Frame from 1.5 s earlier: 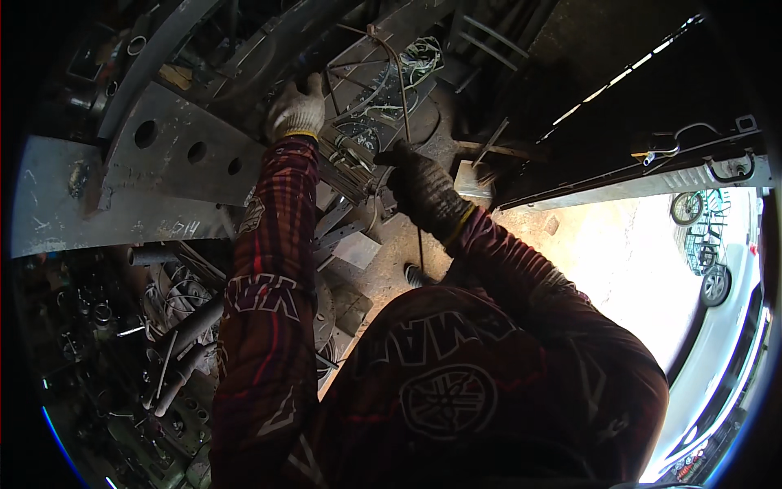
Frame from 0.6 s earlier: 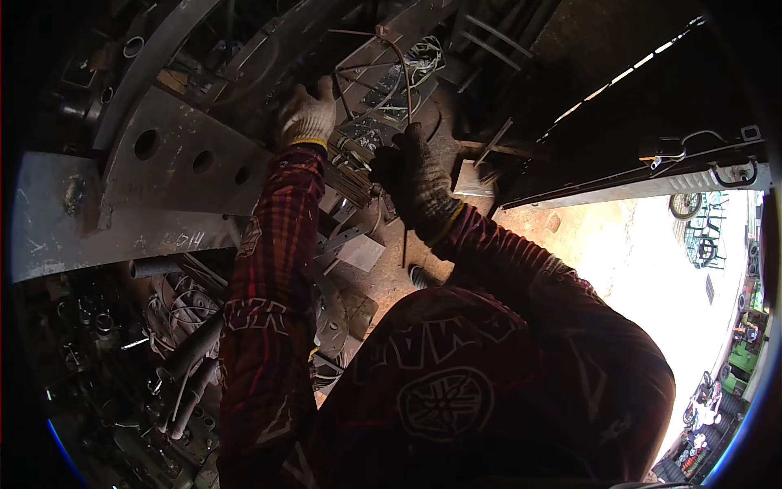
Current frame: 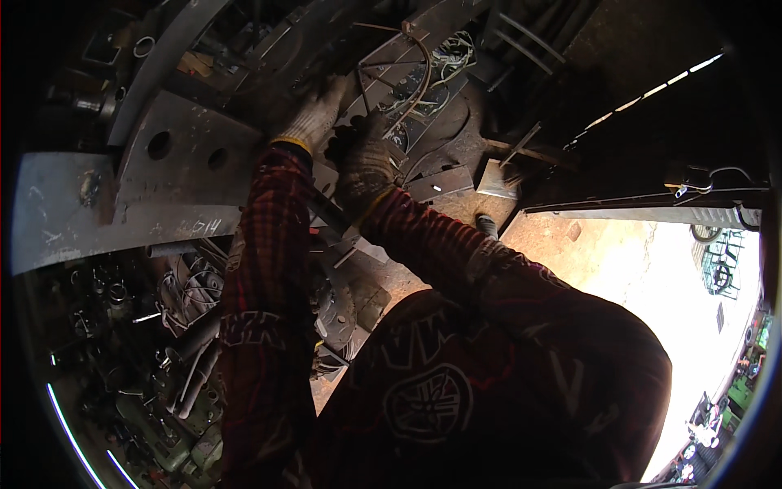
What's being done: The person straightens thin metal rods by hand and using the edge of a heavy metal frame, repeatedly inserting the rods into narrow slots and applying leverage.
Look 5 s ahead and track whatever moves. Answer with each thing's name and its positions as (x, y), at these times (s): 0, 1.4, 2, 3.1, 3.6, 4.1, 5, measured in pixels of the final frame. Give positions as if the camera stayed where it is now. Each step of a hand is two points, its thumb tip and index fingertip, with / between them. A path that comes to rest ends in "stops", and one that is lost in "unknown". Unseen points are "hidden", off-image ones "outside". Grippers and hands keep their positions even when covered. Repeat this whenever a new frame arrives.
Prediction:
thin curved metal rod: (397, 123) (414, 133) (446, 77) (433, 116) (432, 130) (410, 127) (387, 118)
left hand: (350, 80)/(331, 76) (326, 221)/(334, 192) (394, 98)/(379, 60) (397, 174)/(396, 150) (396, 182)/(394, 160) (371, 176)/(368, 153) (358, 168)/(351, 147)
right hand: (380, 110)/(347, 122) (458, 107)/(434, 75) (513, 94)/(497, 87) (442, 83)/(432, 67) (443, 100)/(435, 84) (432, 101)/(425, 87) (428, 67)/(416, 76)

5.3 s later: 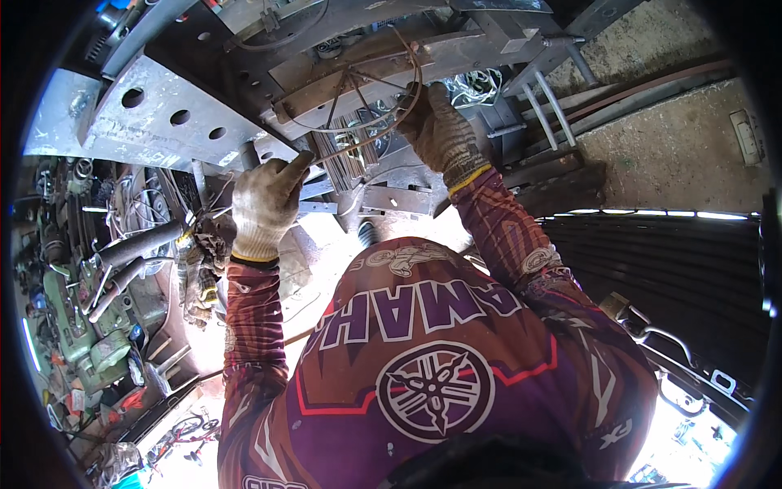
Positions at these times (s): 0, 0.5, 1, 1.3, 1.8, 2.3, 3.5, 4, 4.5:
thin curved metal rod: (351, 147) (352, 142) (345, 131) (341, 129) (345, 137) (341, 135) (342, 135) (342, 145) (421, 96)
left hand: (304, 174)/(308, 155) (305, 168)/(310, 149) (295, 149)/(291, 134) (291, 140)/(287, 132) (301, 153)/(297, 143) (296, 148)/(286, 129) (296, 148)/(294, 125) (295, 175)/(287, 155) (386, 129)/(394, 81)
right hand: (429, 89)/(414, 91) (421, 88)/(408, 92) (415, 98)/(395, 89) (409, 96)/(393, 88) (414, 97)/(398, 87) (416, 98)/(401, 87) (409, 98)/(396, 91) (388, 166)/(378, 125) (437, 120)/(417, 109)

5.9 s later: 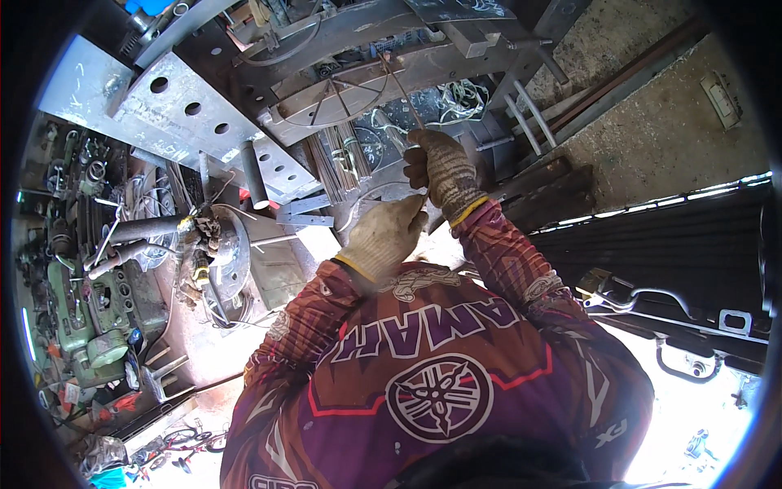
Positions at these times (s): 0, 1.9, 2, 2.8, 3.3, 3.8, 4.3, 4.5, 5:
thin curved metal rod: (431, 159) (384, 168) (378, 168) (360, 178) (390, 176) (371, 172) (347, 157) (345, 162) (340, 158)
left hand: (422, 217)/(419, 203) (353, 207)/(358, 187) (344, 203)/(351, 184) (321, 208)/(332, 186) (363, 210)/(366, 186) (342, 201)/(346, 176) (313, 175)/(309, 145) (309, 175)/(307, 144) (304, 166)/(302, 127)
right hand: (416, 132)/(411, 140) (420, 98)/(379, 111) (415, 94)/(372, 108) (395, 95)/(362, 105) (396, 94)/(376, 106) (393, 88)/(366, 104) (396, 90)/(370, 101) (397, 90)/(372, 100) (400, 89)/(377, 99)

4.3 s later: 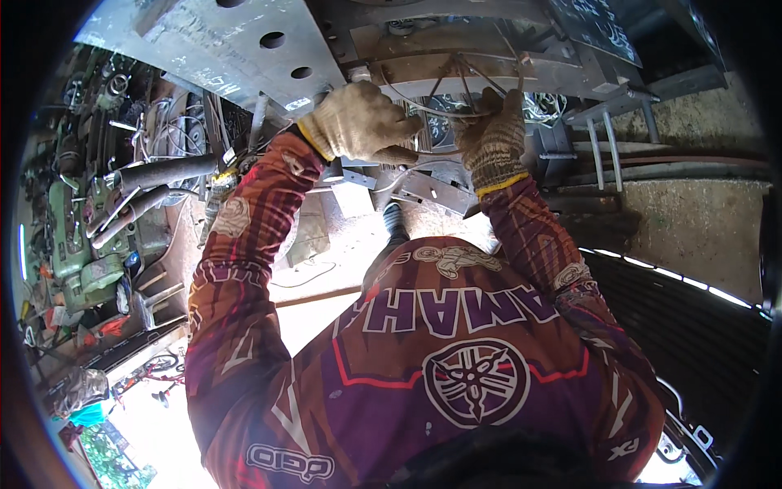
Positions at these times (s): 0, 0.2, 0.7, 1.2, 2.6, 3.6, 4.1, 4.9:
thin curved metal rod: (450, 152) (445, 155) (441, 150) (433, 137) (441, 132) (437, 129) (438, 119) (431, 120)
left hand: (410, 163)/(415, 127) (403, 160)/(410, 123) (404, 152)/(413, 103) (388, 140)/(408, 91) (365, 97)/(406, 84) (356, 97)/(392, 87) (369, 89)/(402, 92) (380, 101)/(406, 99)
right hand: (517, 94)/(484, 93) (520, 95)/(488, 94) (521, 95)/(492, 94) (522, 96)/(497, 99) (514, 100)/(484, 89) (441, 151)/(462, 107) (426, 130)/(444, 115) (426, 130)/(442, 116)

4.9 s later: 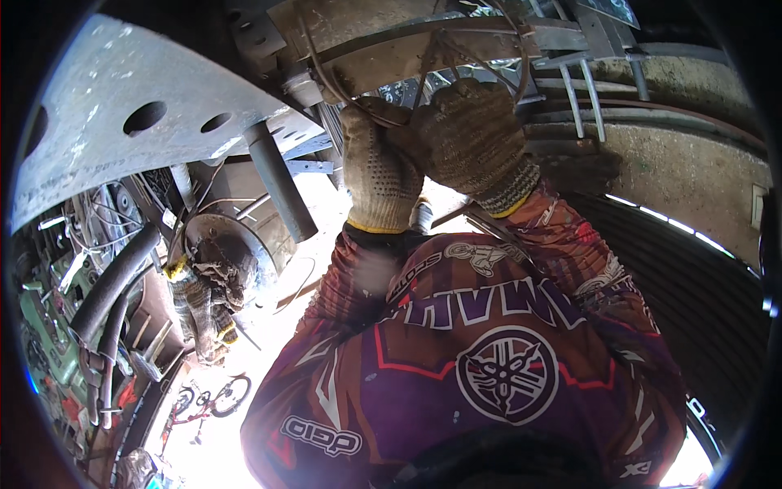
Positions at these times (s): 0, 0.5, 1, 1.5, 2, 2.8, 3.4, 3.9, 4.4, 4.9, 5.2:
thin curved metal rod: (413, 127) (411, 126) (421, 149) (451, 170) (483, 145) (471, 116) (474, 136) (455, 114) (473, 140) (462, 135) (457, 132)
left hand: (339, 117)/(373, 105) (331, 117)/(366, 101) (347, 138)/(366, 122) (387, 168)/(411, 146) (434, 166)/(452, 154) (376, 79)/(391, 112) (413, 110)/(425, 143) (376, 40)/(377, 87) (412, 129)/(421, 152) (375, 111)/(387, 147) (359, 107)/(370, 141)
right hand: (405, 138)/(422, 113) (399, 141)/(419, 110) (491, 128)/(527, 87) (525, 101)/(492, 117) (514, 60)/(488, 78) (497, 99)/(454, 84) (518, 101)/(461, 84) (478, 87)/(443, 80) (499, 95)/(472, 115) (497, 93)/(471, 112) (494, 92)/(471, 108)

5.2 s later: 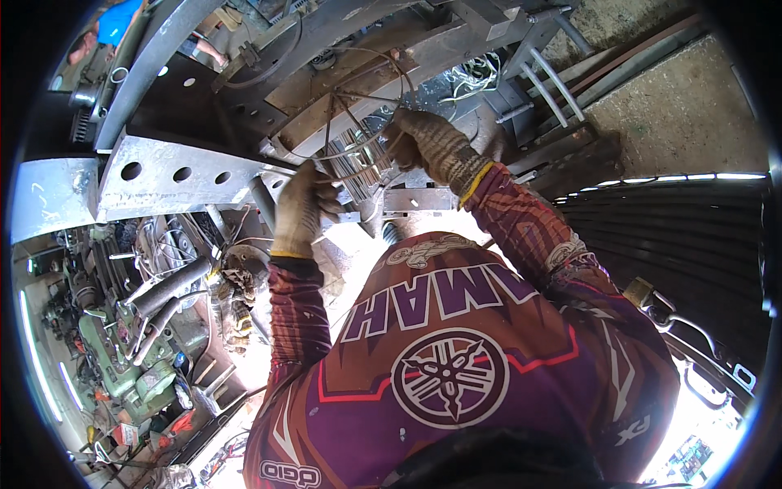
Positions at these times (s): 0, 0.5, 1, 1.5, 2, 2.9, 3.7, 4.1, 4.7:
thin curved metal rod: (384, 153) (381, 140) (385, 144) (385, 145) (389, 144) (414, 106) (407, 85) (400, 71) (403, 75)
left hand: (306, 155)/(324, 176) (279, 133)/(303, 149) (289, 146)/(316, 161) (287, 148)/(312, 160) (294, 158)/(310, 159) (368, 148)/(380, 145) (383, 137)/(397, 138) (379, 133)/(396, 133) (350, 121)/(366, 130)
right hand: (402, 112)/(392, 131) (395, 106)/(379, 124) (401, 110)/(379, 120) (396, 112)/(376, 122) (390, 129)/(382, 125) (403, 63)/(411, 88) (422, 92)/(385, 111) (416, 96)/(381, 113) (395, 101)/(378, 108)

